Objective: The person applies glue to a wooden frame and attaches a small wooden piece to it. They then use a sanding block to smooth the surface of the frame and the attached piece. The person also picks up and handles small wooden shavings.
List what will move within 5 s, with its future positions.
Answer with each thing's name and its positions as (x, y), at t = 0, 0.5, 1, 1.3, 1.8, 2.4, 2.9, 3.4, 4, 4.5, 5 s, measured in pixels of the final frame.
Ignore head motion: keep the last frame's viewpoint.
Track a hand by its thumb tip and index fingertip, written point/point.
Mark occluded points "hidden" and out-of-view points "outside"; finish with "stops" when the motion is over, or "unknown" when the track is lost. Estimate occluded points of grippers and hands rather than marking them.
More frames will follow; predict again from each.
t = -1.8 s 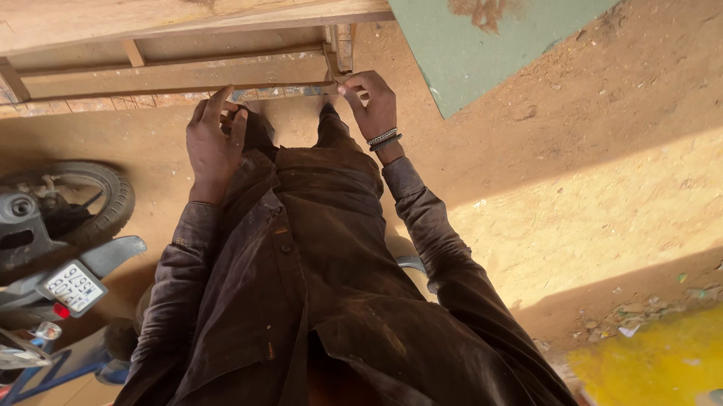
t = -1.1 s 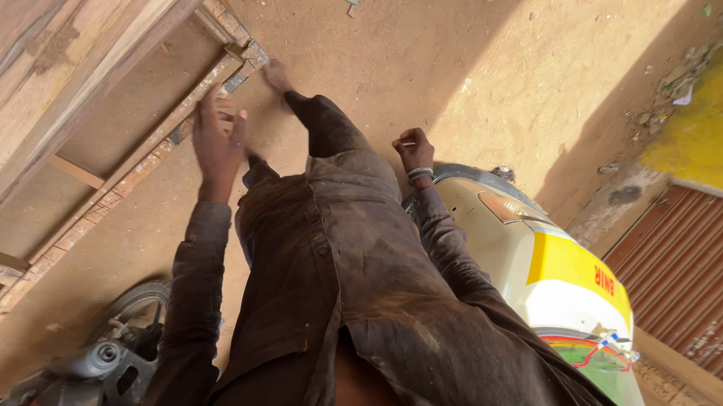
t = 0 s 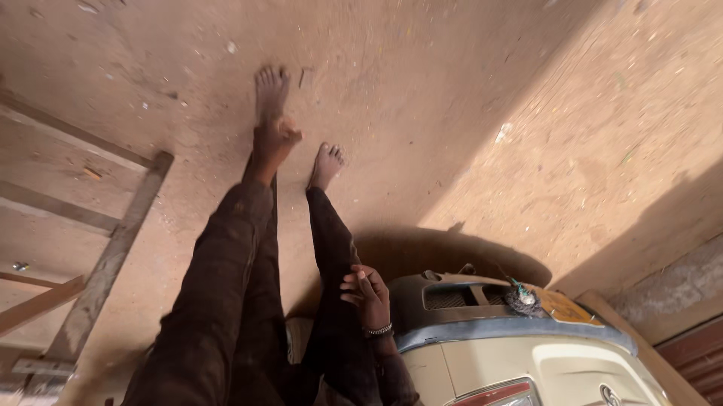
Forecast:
flat wooden offcut: hidden hidden (385, 214) (394, 252) (244, 395) outside outside outside outside outside outside
left hand: (304, 130)/(290, 115) (290, 104)/(275, 86) (374, 233)/(383, 210) (389, 321)/(386, 266) outside outside outside outside outside outside outside
right hand: (362, 272)/(354, 266) (366, 319)/(350, 310) (396, 272)/(389, 255) (403, 287)/(407, 265) outside outside outside outside outside outside outside

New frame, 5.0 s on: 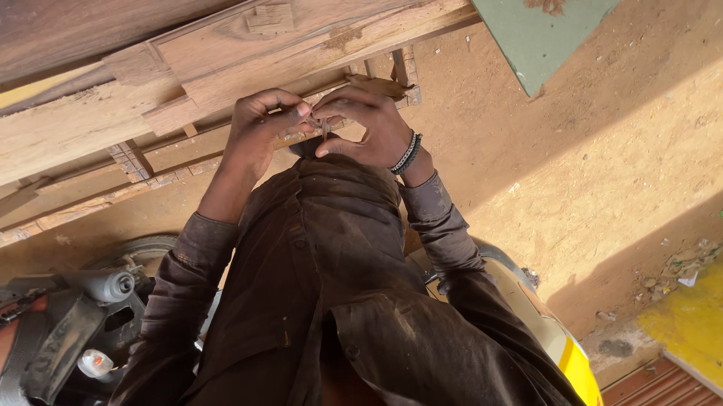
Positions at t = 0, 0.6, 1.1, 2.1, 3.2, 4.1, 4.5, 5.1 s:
small thin wood chip: (321, 124) (331, 110) (339, 111) (337, 107) (347, 106) (339, 110) (348, 112) (355, 115)
left hand: (304, 106)/(306, 104) (321, 105)/(326, 96) (332, 110)/(330, 92) (335, 101)/(336, 94) (342, 101)/(344, 101) (337, 102)/(338, 111) (340, 106)/(340, 110) (348, 107)/(346, 97)
right hand: (317, 157)/(314, 112) (339, 114)/(337, 99) (354, 105)/(343, 104) (342, 115)/(326, 125) (361, 103)/(355, 127) (370, 122)/(374, 97) (355, 118)/(356, 102) (347, 129)/(360, 108)

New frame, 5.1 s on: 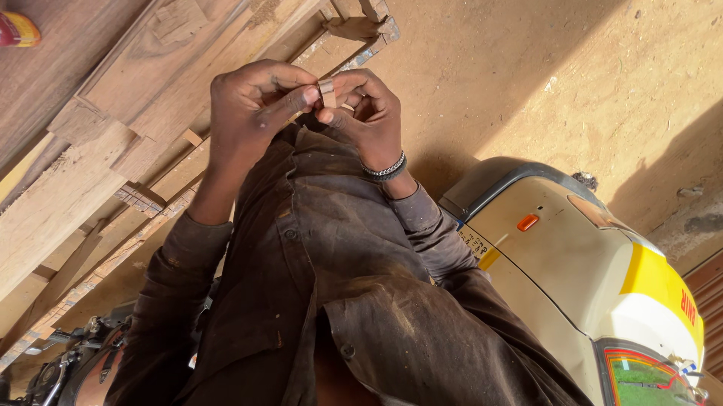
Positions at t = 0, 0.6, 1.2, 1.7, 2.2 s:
small thin wood chip: (328, 94) (326, 96) (313, 90) (300, 95) (292, 93)
left hand: (315, 88)/(311, 77) (313, 103)/(311, 101) (306, 84)/(298, 79) (288, 88)/(286, 84) (286, 88)/(273, 80)
right hand: (324, 111)/(332, 83) (336, 105)/(325, 88) (333, 90)/(316, 78) (304, 106)/(306, 89) (301, 97)/(303, 82)

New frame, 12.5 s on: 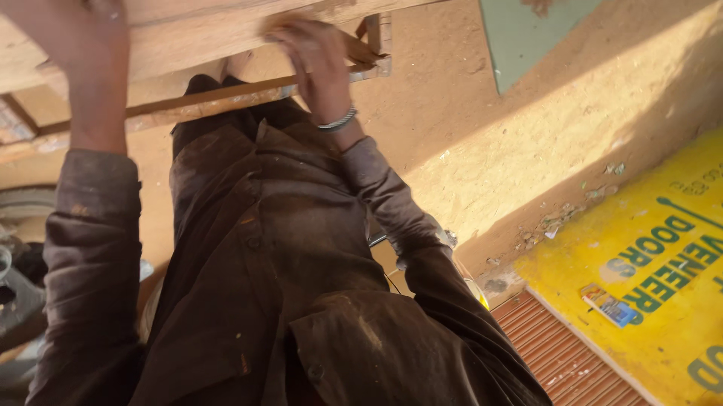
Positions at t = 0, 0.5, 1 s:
right hand: (283, 48)/(279, 32) (346, 41)/(360, 26) (403, 88)/(405, 80)

